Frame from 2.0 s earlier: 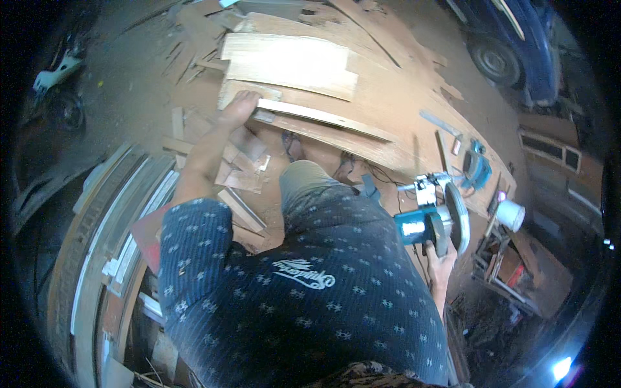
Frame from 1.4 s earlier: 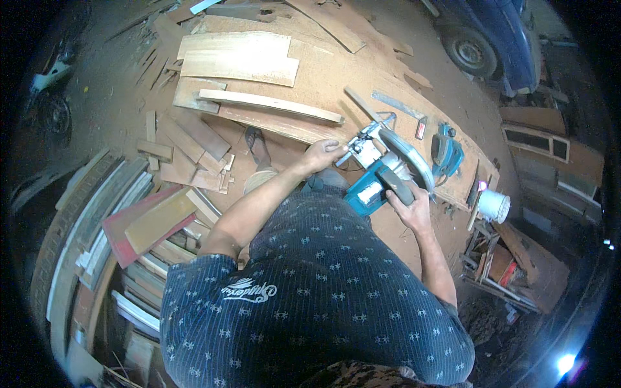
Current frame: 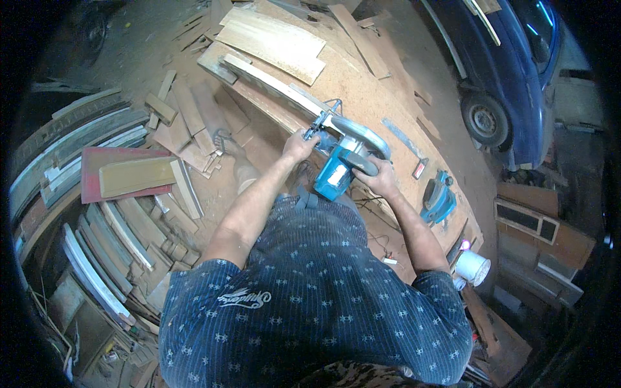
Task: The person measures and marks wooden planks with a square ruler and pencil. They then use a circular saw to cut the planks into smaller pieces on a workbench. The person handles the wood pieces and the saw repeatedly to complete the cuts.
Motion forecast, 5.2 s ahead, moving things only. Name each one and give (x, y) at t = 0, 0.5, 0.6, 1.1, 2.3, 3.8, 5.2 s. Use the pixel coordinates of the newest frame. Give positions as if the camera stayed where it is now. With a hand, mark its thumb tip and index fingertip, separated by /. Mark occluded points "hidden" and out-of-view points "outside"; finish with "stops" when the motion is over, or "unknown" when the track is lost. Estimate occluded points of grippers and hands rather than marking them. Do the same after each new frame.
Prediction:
teal circular saw: (343, 151) (331, 145) (327, 143) (309, 134) (256, 89) (184, 46) (423, 170)
left hand: (319, 139)/(308, 138) (315, 137)/(305, 135) (312, 135)/(303, 134) (297, 129)/(289, 130) (251, 106)/(249, 107) (200, 73)/(202, 76) unknown
right hand: (356, 172)/(360, 164) (351, 170)/(355, 163) (348, 170)/(352, 162) (330, 164)/(334, 154) (275, 136)/(283, 129) (204, 88)/(216, 82) (397, 183)/(398, 184)

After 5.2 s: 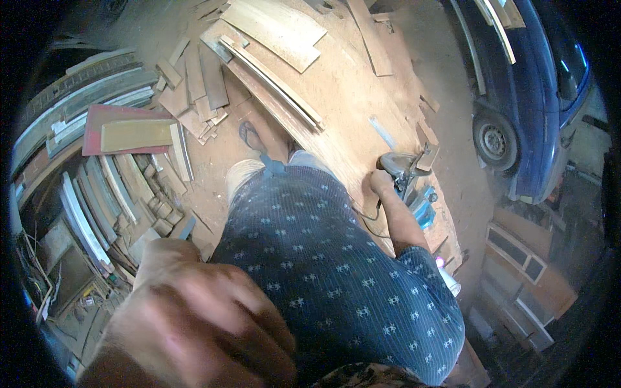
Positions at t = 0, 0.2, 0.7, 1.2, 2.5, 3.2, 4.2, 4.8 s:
pale notched wooden plank: (274, 82) (274, 82) (193, 124) (108, 240) (42, 286) (80, 181) hidden (97, 213)
pale notched wooden plank: hidden hidden hidden hidden (208, 127) (191, 150) (176, 1) (205, 7)
left hand: outside outside outside (238, 106)/(266, 117) (181, 146)/(207, 135) (197, 161)/(200, 163) (149, 39)/(164, 36) (291, 124)/(292, 109)
right hand: (375, 178)/(376, 180) (369, 182)/(374, 181) (312, 120)/(320, 114) (237, 143)/(258, 125) (290, 129)/(283, 131) (298, 107)/(276, 110) (269, 124)/(259, 132) (311, 133)/(319, 133)

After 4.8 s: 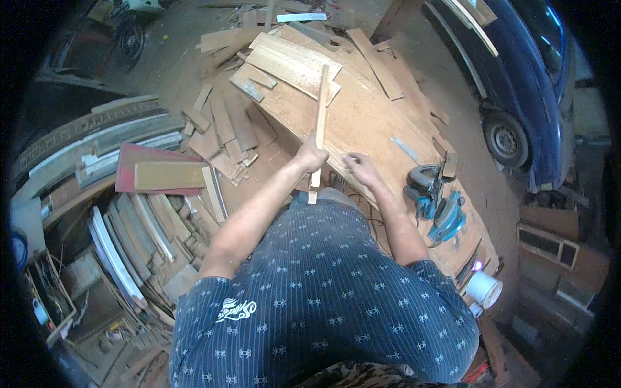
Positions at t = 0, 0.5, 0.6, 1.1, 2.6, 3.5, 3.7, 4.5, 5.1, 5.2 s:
pale notched wooden plank: (319, 128) (335, 148) (332, 149) (339, 151) (337, 152) (337, 153) (336, 152) (333, 154) (328, 159) (330, 159)
metal try square: (406, 149) (406, 149) (400, 144) (410, 139) (358, 140) (355, 142) (354, 142) (349, 146) stops
left hand: (323, 153)/(321, 139) (343, 174)/(330, 146) (339, 174)/(327, 147) (348, 172)/(334, 146) (344, 173)/(333, 147) (344, 171)/(333, 147) (341, 171)/(331, 148) (327, 155)/(359, 155) (326, 159)/(337, 167) (327, 160)/(351, 162)
right hand: (341, 159)/(346, 159) (407, 157)/(410, 151) (409, 158)/(412, 149) (410, 153)/(416, 143) (360, 149)/(362, 139) (359, 150)/(363, 141) (360, 149)/(363, 139) (359, 153)/(360, 147) stops

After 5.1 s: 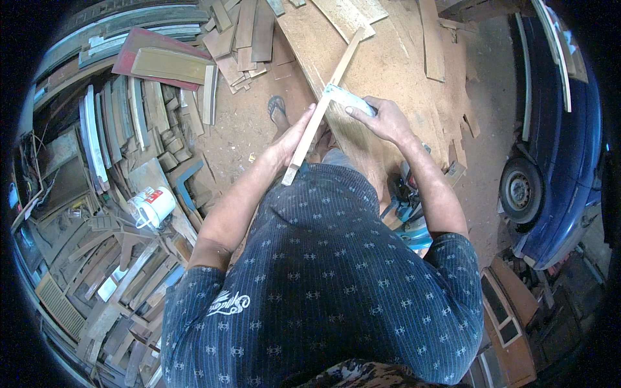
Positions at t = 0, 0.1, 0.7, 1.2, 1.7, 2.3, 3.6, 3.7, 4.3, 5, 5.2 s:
pale notched wooden plank: (321, 106) (321, 106) (320, 104) (309, 79) (289, 37) (282, 35) (239, 43) stops
metal try square: (352, 101) (352, 101) (359, 88) (396, 91) stops
light wooden plank: (343, 17) (343, 17) (343, 17) (343, 17) (343, 17) (343, 17) (332, 7) (333, 7) (319, 13) (309, 33) (309, 32)
left hand: (315, 104)/(328, 118) (314, 106)/(342, 121) (307, 107)/(326, 126) (295, 88)/(318, 100) (292, 69)/(292, 70) (291, 75)/(287, 62) (344, 20)/(324, 26) (348, 21)/(327, 28) (331, 38)/(315, 35) (332, 54)/(312, 50) (333, 50)/(314, 49)
right hand: (349, 112)/(360, 107) (349, 113)/(359, 107) (358, 103)/(371, 92) unknown

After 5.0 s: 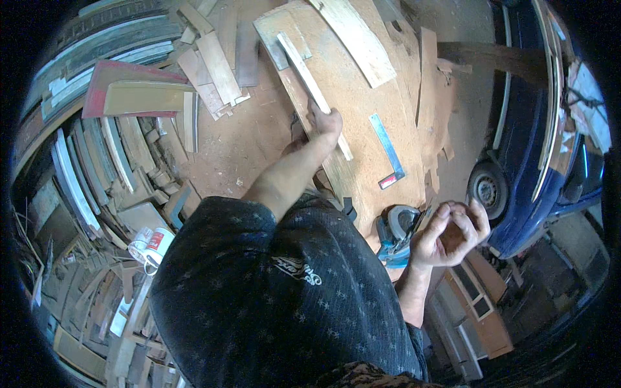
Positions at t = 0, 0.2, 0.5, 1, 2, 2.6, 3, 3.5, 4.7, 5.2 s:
teal circular saw: (399, 231) (399, 231) (399, 231) (399, 216) (350, 211) (344, 192) (338, 188) (339, 183) (318, 162) (315, 159)
left hand: (334, 112)/(311, 103) (335, 107)/(313, 100) (296, 113)/(279, 103) (242, 157)/(229, 147) (344, 180)/(335, 178) (330, 167)/(323, 159) (326, 161)/(320, 156) (325, 157)/(317, 150) (301, 132)/(295, 127) (298, 125)/(292, 121)
right hand: (444, 206)/(453, 211) (416, 197)/(422, 195) (376, 222)/(382, 222) (377, 220)/(380, 218) (351, 235)/(358, 225) (345, 216)/(351, 209) (339, 215)/(345, 207) (341, 208)/(347, 202) (315, 187)/(322, 179) (313, 185)/(320, 177)

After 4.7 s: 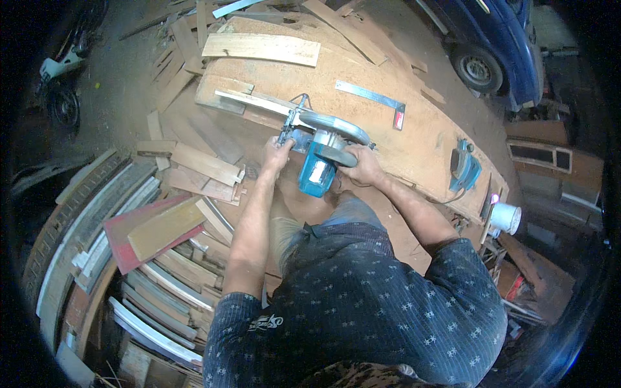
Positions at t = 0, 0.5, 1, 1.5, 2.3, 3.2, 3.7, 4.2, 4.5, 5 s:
teal circular saw: (324, 147) (317, 145) (309, 142) (298, 142) (299, 142) (292, 139) (290, 137) (450, 203) (478, 219) (480, 211)
thin wooden offcut: hidden hidden hidden hidden hidden hidden hidden (345, 151) (332, 143) (279, 150)
left hand: (293, 141)/(287, 143) (286, 137)/(281, 140) (273, 133)/(269, 136) (261, 133)/(261, 136) (261, 132)/(258, 135) (253, 130)/(252, 134) (249, 127)/(249, 133) (351, 155)/(348, 156) (332, 142)/(328, 149) (300, 153)/(283, 155)
right hand: (339, 167)/(340, 157) (335, 165)/(336, 156) (321, 162)/(325, 155) (310, 162)/(314, 156) (311, 165)/(314, 156) (304, 162)/(308, 153) (304, 163)/(304, 150) (455, 227)/(457, 211) (477, 238)/(482, 226) (481, 232)/(485, 221)

